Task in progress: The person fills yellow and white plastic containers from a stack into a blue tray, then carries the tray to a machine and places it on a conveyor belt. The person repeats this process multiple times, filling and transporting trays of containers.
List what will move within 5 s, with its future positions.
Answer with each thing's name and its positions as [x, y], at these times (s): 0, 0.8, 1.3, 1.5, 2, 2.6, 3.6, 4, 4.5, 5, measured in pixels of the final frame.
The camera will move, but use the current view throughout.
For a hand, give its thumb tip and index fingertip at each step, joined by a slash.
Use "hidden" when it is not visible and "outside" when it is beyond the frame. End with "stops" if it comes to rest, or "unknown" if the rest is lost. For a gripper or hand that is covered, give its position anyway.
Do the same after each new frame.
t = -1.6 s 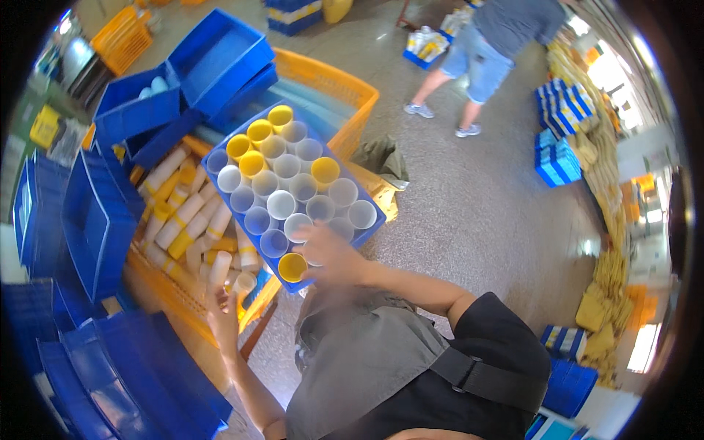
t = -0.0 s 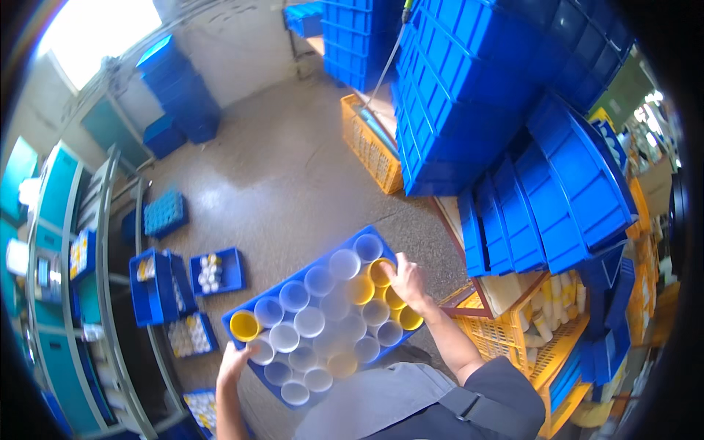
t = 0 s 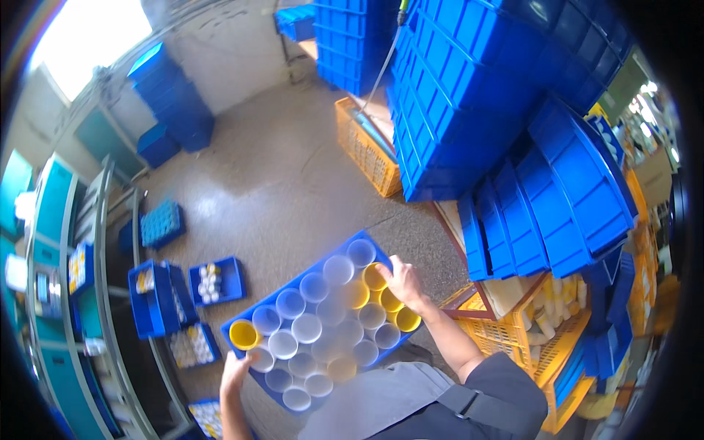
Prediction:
blue tray of white and yellow cups: [321, 323] [257, 161] [242, 140] [229, 141] [211, 130] [202, 129] [199, 136] [200, 139] [198, 143] [192, 145]
green air blow gun: [403, 11] outside [239, 112] [225, 124] [228, 91] [214, 83] [191, 98] [191, 103] [203, 114] [206, 102]
left hand: [261, 357]/[250, 345] [240, 170]/[234, 174] [215, 149]/[208, 153] [208, 151]/[196, 157] [193, 147]/[186, 154] [187, 147]/[182, 156] [185, 151]/[177, 163] [186, 154]/[176, 167] [183, 159]/[184, 167] [183, 163]/[187, 171]
right hand: [376, 269]/[393, 263] outside/[429, 5] [236, 113]/[246, 110] [224, 124]/[231, 120] [229, 92]/[236, 89] [216, 84]/[223, 83] [196, 99]/[196, 96] [196, 104]/[198, 101] [209, 112]/[209, 110] [210, 104]/[214, 100]

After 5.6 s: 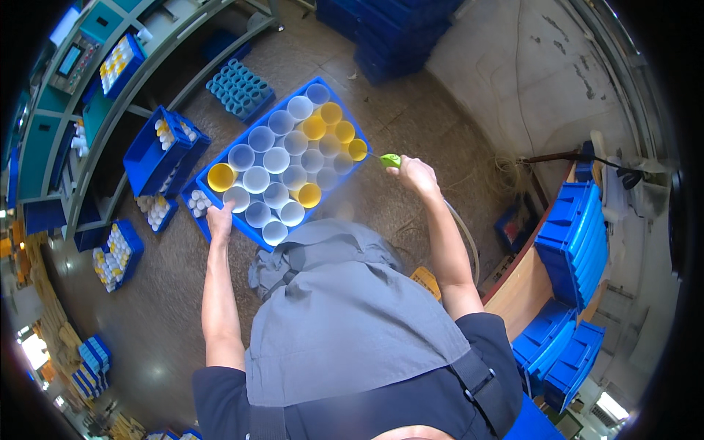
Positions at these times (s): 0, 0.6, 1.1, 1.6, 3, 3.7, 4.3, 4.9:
blue tray of white and yellow cups: [284, 164] [292, 159] [299, 163] [297, 164] [223, 147] [164, 155] [108, 148] [96, 108]
green air blow gun: [391, 161] [380, 189] [361, 205] [343, 214] [235, 125] [211, 56] [190, 56] [174, 56]
left hand: [232, 199]/[229, 207] [243, 179]/[235, 191] [253, 168]/[247, 171] [258, 163]/[253, 167] [177, 176]/[178, 189] [132, 198]/[134, 202] [104, 172]/[109, 175] [106, 111]/[105, 123]
right hand: [388, 170]/[404, 168] [376, 197]/[392, 194] [360, 218]/[374, 211] [346, 227]/[361, 217] [235, 135]/[247, 118] [214, 59]/[219, 48] [185, 62]/[198, 54] [167, 61]/[180, 56]

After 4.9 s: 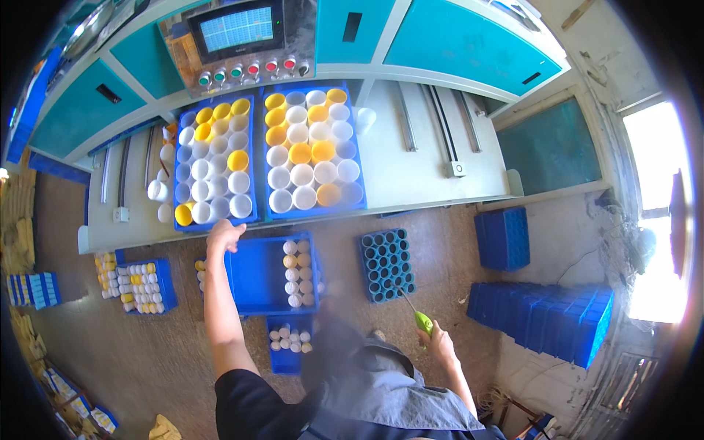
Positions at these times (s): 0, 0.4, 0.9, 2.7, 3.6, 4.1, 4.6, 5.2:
blue tray of white and yellow cups: [217, 163] [205, 153] stops
green air blow gun: [424, 322] [422, 315] [451, 230] outside hidden hidden hidden hidden
left hand: [246, 224]/[234, 239] [244, 101]/[222, 77] [233, 107]/[220, 94] [407, 386]/[406, 383] outside outside outside outside
right hand: [418, 333]/[428, 327] [416, 328]/[428, 327] [442, 238]/[455, 241] outside unknown

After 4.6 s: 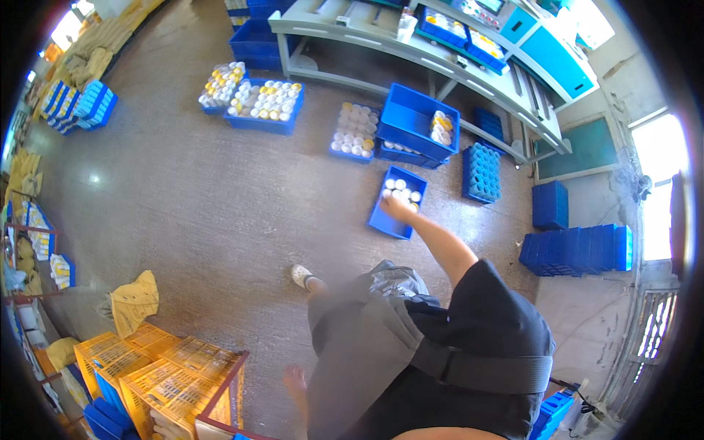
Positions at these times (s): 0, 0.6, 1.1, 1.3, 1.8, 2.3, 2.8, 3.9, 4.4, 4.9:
blue plastic tray: hidden hidden hidden hidden [104, 428] [104, 428] [104, 431] [112, 386] [110, 390] [105, 397]
left hand: [287, 366]/[290, 363] [234, 266]/[238, 268] [261, 284]/[266, 288] [259, 277]/[263, 281] [260, 304]/[267, 308] [233, 366]/[238, 366] [172, 406]/[176, 410] outside [186, 402]/[193, 410] [143, 430]/[146, 422]
right hand: [383, 207]/[387, 206] [350, 213]/[357, 216] [269, 135]/[274, 138] [273, 176]/[279, 176] [247, 183]/[250, 182] [172, 298]/[175, 295] [109, 417]/[107, 423] [99, 355]/[105, 361] [102, 366]/[103, 372] [104, 403]/[109, 406]

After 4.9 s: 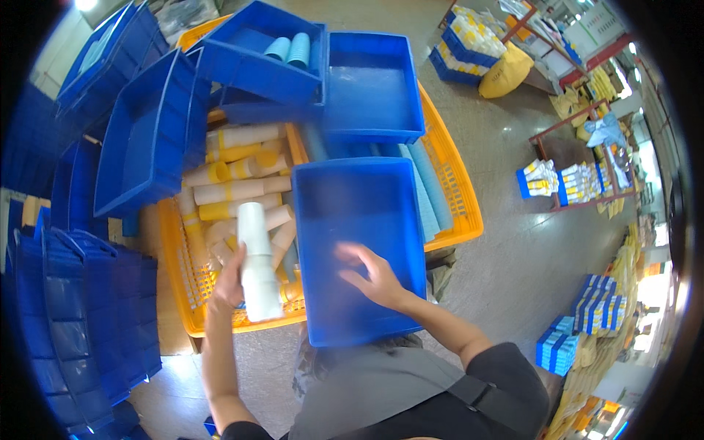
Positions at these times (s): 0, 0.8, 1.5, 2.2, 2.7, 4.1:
stack of white cups: [257, 262] [339, 249] [316, 250] [348, 247] [351, 235] hidden
left hand: [248, 248]/[263, 247] [317, 243]/[350, 249] [294, 256]/[328, 259] [334, 243]/[357, 245] [337, 223]/[359, 223] [296, 306]/[322, 305]
right hand: [344, 271]/[337, 250] [353, 214]/[333, 214] [323, 226]/[308, 229] [368, 227]/[348, 235] [415, 216]/[380, 222] [346, 225]/[325, 233]

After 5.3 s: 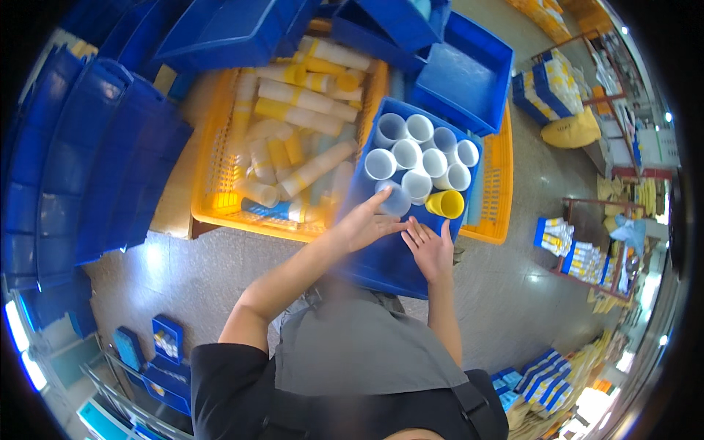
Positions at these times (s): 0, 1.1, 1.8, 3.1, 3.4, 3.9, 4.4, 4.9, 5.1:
long stack of white cups: hidden [340, 270] [373, 261] hidden hidden hidden hidden hidden hidden
long white cup stack with yellow band: [316, 169] [316, 169] [316, 169] [316, 169] [317, 168] [300, 184] [324, 348] [345, 341] [337, 351]
translucent plastic cup: hidden hidden hidden [405, 280] [426, 254] [417, 244] [389, 256] hidden hidden
left hand: [385, 194]/[399, 202] [292, 282]/[308, 252] [350, 269]/[355, 245] [390, 271]/[395, 254] [328, 168]/[328, 148] [318, 156]/[318, 145] [329, 325]/[347, 312] [353, 329]/[359, 318] [340, 340]/[353, 314]
right hand: [447, 222]/[417, 222] [442, 240]/[418, 223] [436, 234]/[411, 225] [385, 290]/[416, 259] [421, 266]/[441, 244] [406, 263]/[427, 242] [411, 247]/[382, 243] [378, 260]/[355, 264] [403, 238]/[370, 245]

